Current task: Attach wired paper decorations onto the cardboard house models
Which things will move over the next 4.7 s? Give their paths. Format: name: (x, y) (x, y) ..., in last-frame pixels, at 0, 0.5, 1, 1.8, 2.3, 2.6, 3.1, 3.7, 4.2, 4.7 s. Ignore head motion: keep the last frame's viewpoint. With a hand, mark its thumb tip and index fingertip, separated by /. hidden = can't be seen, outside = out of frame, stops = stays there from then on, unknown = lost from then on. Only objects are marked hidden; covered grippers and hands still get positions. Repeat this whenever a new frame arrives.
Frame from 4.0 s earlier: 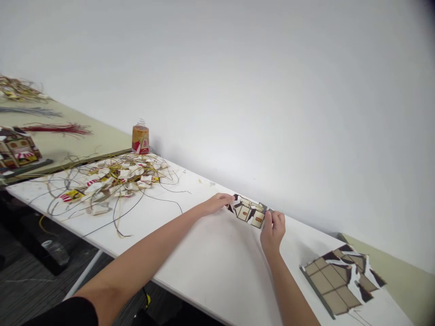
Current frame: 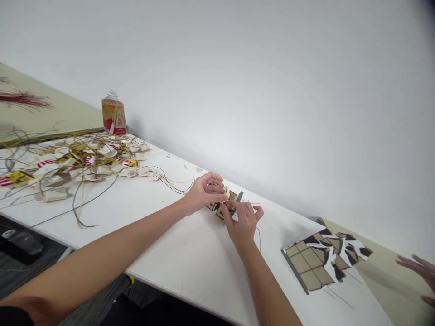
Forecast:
cardboard house model: (225, 204) (225, 204) (225, 204) (225, 204) (225, 204) (225, 204) (225, 204) (225, 204) (225, 204) (214, 203)
yellow wired paper decoration with red stripes: (226, 193) (183, 164) hidden hidden hidden hidden (204, 174) (204, 177) (204, 178) (206, 180)
left hand: (228, 199)/(222, 184) (191, 162)/(187, 165) unknown
right hand: (225, 204)/(228, 205) (246, 198)/(243, 200) (253, 197)/(248, 198) (235, 204)/(233, 205) (256, 199)/(252, 196) (257, 197)/(254, 195) (251, 195)/(248, 195) (238, 198)/(236, 198) (234, 197)/(232, 201) (236, 197)/(231, 200)

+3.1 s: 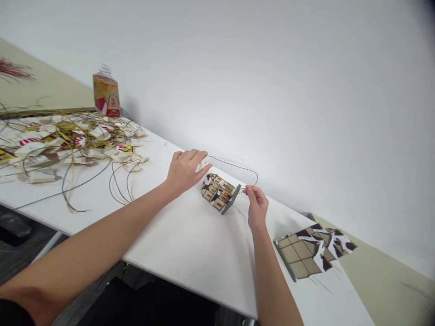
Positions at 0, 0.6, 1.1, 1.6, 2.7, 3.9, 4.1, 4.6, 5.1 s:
yellow wired paper decoration with red stripes: (203, 164) (203, 167) (203, 168) (205, 171) (207, 172) (213, 183) (212, 183) (214, 183) (212, 180)
left hand: (210, 164)/(206, 156) (211, 166)/(209, 158) (211, 167)/(208, 160) (212, 170)/(209, 163) (214, 173)/(211, 165) (222, 192)/(216, 179) (222, 192)/(215, 179) (222, 193)/(214, 181) (224, 186)/(215, 178)
right hand: (249, 188)/(246, 188) (236, 190)/(233, 191) (232, 190)/(229, 193) (234, 190)/(228, 192) (236, 201)/(242, 181) (245, 199)/(243, 188) (239, 202)/(239, 185) (232, 202)/(227, 190) (228, 200)/(227, 185)

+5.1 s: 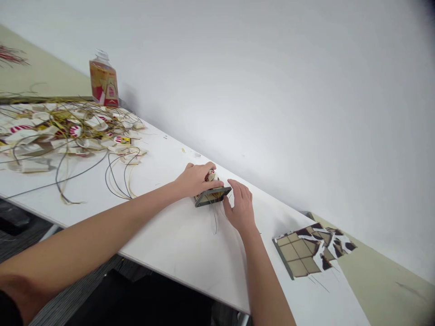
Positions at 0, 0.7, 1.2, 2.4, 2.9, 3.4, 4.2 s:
left hand: (224, 181)/(216, 174) (216, 180)/(216, 177) (218, 180)/(211, 180) (217, 177)/(207, 164) (216, 178)/(210, 162) (216, 179)/(208, 160) (210, 202)/(214, 154)
right hand: (228, 197)/(228, 181) (221, 199)/(221, 183) (220, 199)/(221, 182) (218, 199)/(214, 183) (218, 196)/(213, 188) (221, 195)/(218, 184) (227, 194)/(225, 188)

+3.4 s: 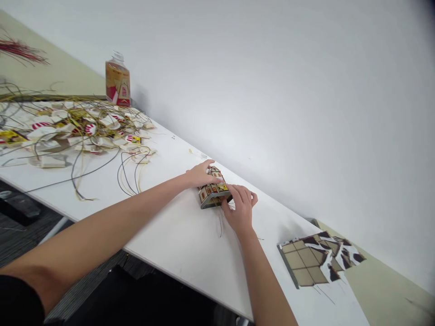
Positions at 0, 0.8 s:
left hand: (223, 181)/(215, 161) (217, 204)/(222, 156)
right hand: (227, 197)/(225, 186) (233, 196)/(232, 190)

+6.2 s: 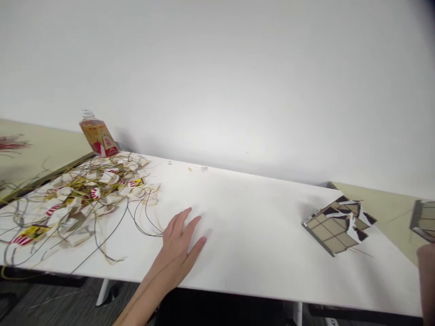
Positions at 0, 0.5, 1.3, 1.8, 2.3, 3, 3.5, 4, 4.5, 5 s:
cardboard house model: hidden (340, 193) (253, 199) (249, 201) (248, 200) (250, 201) (250, 199) (247, 198) (245, 195) (248, 200)
yellow wired paper decoration with red stripes: hidden hidden hidden (136, 179) (182, 171) (294, 152) (287, 150) (281, 157) (273, 155) (252, 122)
left hand: (200, 237)/(201, 219) (199, 236)/(200, 220) (154, 205)/(150, 197) (138, 172)/(134, 175) unknown

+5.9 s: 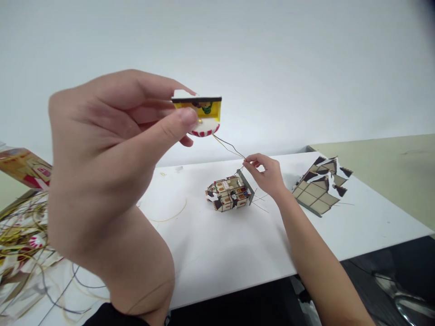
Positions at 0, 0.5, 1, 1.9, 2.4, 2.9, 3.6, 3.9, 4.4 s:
yellow wired paper decoration with red stripes: (201, 115) (197, 122) (206, 136) (216, 149) (216, 144) (209, 147) (223, 167) (224, 175) (225, 177)
right hand: (246, 163)/(245, 163) (246, 163)/(245, 163) (241, 171)/(239, 172) (246, 182)/(244, 181) unknown

